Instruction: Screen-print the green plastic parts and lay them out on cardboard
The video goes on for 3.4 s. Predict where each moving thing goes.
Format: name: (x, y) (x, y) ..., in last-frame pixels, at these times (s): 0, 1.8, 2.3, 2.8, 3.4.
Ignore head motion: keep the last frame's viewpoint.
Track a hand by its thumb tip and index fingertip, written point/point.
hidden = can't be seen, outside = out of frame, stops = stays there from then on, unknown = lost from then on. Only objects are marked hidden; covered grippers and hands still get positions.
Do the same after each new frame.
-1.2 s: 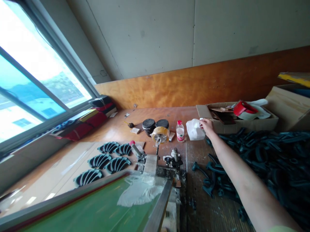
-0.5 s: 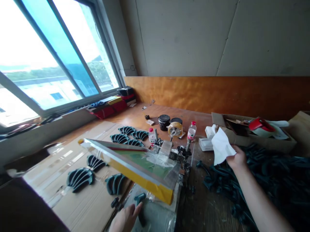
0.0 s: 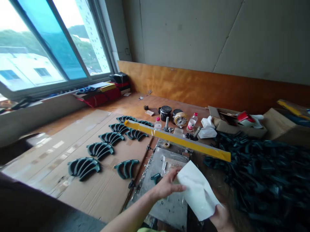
white tissue: (198, 189) (174, 198) (180, 198) (185, 197) (180, 196)
clear bottle with red cap: (158, 124) (158, 124) (148, 128) (136, 134) (154, 182)
left hand: (186, 191)/(186, 171) (148, 143)/(149, 141) unknown
right hand: (211, 188)/(198, 185) (181, 197)/(184, 195) unknown

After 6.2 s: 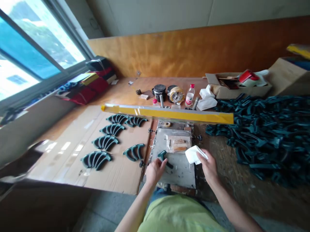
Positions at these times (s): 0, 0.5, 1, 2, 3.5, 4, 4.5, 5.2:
white tissue: (195, 155) (179, 151) (174, 153) (179, 151) (194, 116) stops
curved green plastic part: (165, 159) (169, 160) (169, 169) (171, 155) (173, 161) (183, 156) (193, 150) (200, 140)
left hand: (165, 160)/(162, 168) (171, 165)/(166, 164) (174, 166)/(170, 168) (178, 160)/(172, 159) (180, 154)/(175, 155) unknown
right hand: (197, 153)/(196, 151) (185, 160)/(176, 154) (176, 166)/(165, 159) (182, 156)/(175, 147) (194, 115)/(195, 116) (213, 117)/(216, 113) (217, 125)/(216, 122) (207, 127)/(207, 124)

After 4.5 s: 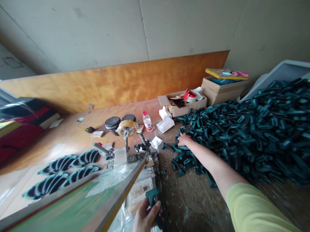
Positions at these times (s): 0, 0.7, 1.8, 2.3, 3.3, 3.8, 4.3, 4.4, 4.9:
hinged screen-printing frame with green mesh: (82, 203) (82, 203) (82, 203) (82, 203) outside outside outside outside outside
small ink squeegee: hidden hidden hidden hidden hidden (124, 178) (123, 201) (125, 210) (126, 215)
curved green plastic part: (154, 201) (160, 180) (166, 156) (166, 159) stops
curved green plastic part: hidden hidden (182, 172) (144, 209) hidden hidden hidden hidden hidden
left hand: (158, 201)/(156, 203) (165, 181)/(163, 181) (170, 157)/(168, 156) outside outside outside outside outside outside
right hand: (179, 146)/(179, 142) (169, 153)/(169, 148) (182, 192)/(180, 192) (156, 197)/(157, 194) unknown

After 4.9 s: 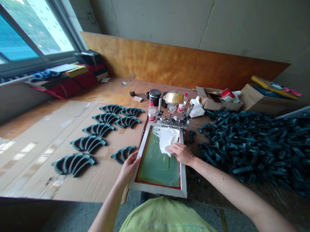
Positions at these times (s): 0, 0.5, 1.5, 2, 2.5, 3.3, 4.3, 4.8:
hinged screen-printing frame with green mesh: (160, 160) (164, 148) (174, 115) (174, 115) (164, 153) (161, 159) (172, 114) (178, 115)
small ink squeegee: (170, 150) hidden hidden hidden hidden (173, 142) hidden hidden
curved green plastic part: hidden hidden (205, 153) (169, 147) hidden hidden (170, 147) (140, 165)
right hand: (173, 149)/(169, 149) (185, 123)/(184, 121) (209, 157)/(207, 153) (172, 149)/(169, 148) (187, 132)/(184, 129) (173, 145)/(172, 146) (178, 143)/(179, 139) (163, 168)/(158, 165)

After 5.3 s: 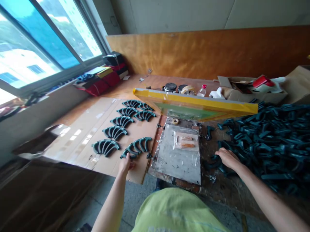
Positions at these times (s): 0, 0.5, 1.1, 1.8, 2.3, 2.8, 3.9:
hinged screen-printing frame with green mesh: (189, 106) (189, 106) (189, 106) (189, 106) (180, 129) (174, 151) (174, 150)
curved green plastic part: (126, 155) (127, 155) (128, 148) (132, 126) stops
curved green plastic part: (218, 157) (210, 143) (181, 138) (178, 138) hidden hidden hidden
nested bunch of green plastic parts: (139, 146) (139, 145) (139, 141) (141, 124) (141, 125) stops
left hand: (130, 152)/(135, 158) (147, 146)/(141, 148) (148, 144)/(141, 145) (149, 128)/(144, 124) (143, 114)/(153, 118) (156, 145)/(154, 140) (150, 137)/(154, 136)
right hand: (223, 157)/(215, 156) (210, 145)/(210, 144) (186, 141)/(181, 140) (178, 144)/(175, 135) (197, 138)/(193, 137) (185, 128)/(185, 127) (186, 119)/(187, 109)

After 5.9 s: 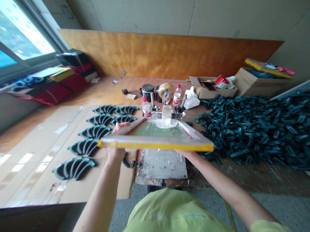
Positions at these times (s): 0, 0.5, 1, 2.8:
hinged screen-printing frame with green mesh: (159, 133) (160, 153) (159, 152) (163, 106)
small ink squeegee: hidden (165, 125) (166, 135) hidden
left hand: (120, 127)/(128, 126) (139, 153)/(136, 148) (138, 153)/(137, 150) (119, 163)/(120, 173)

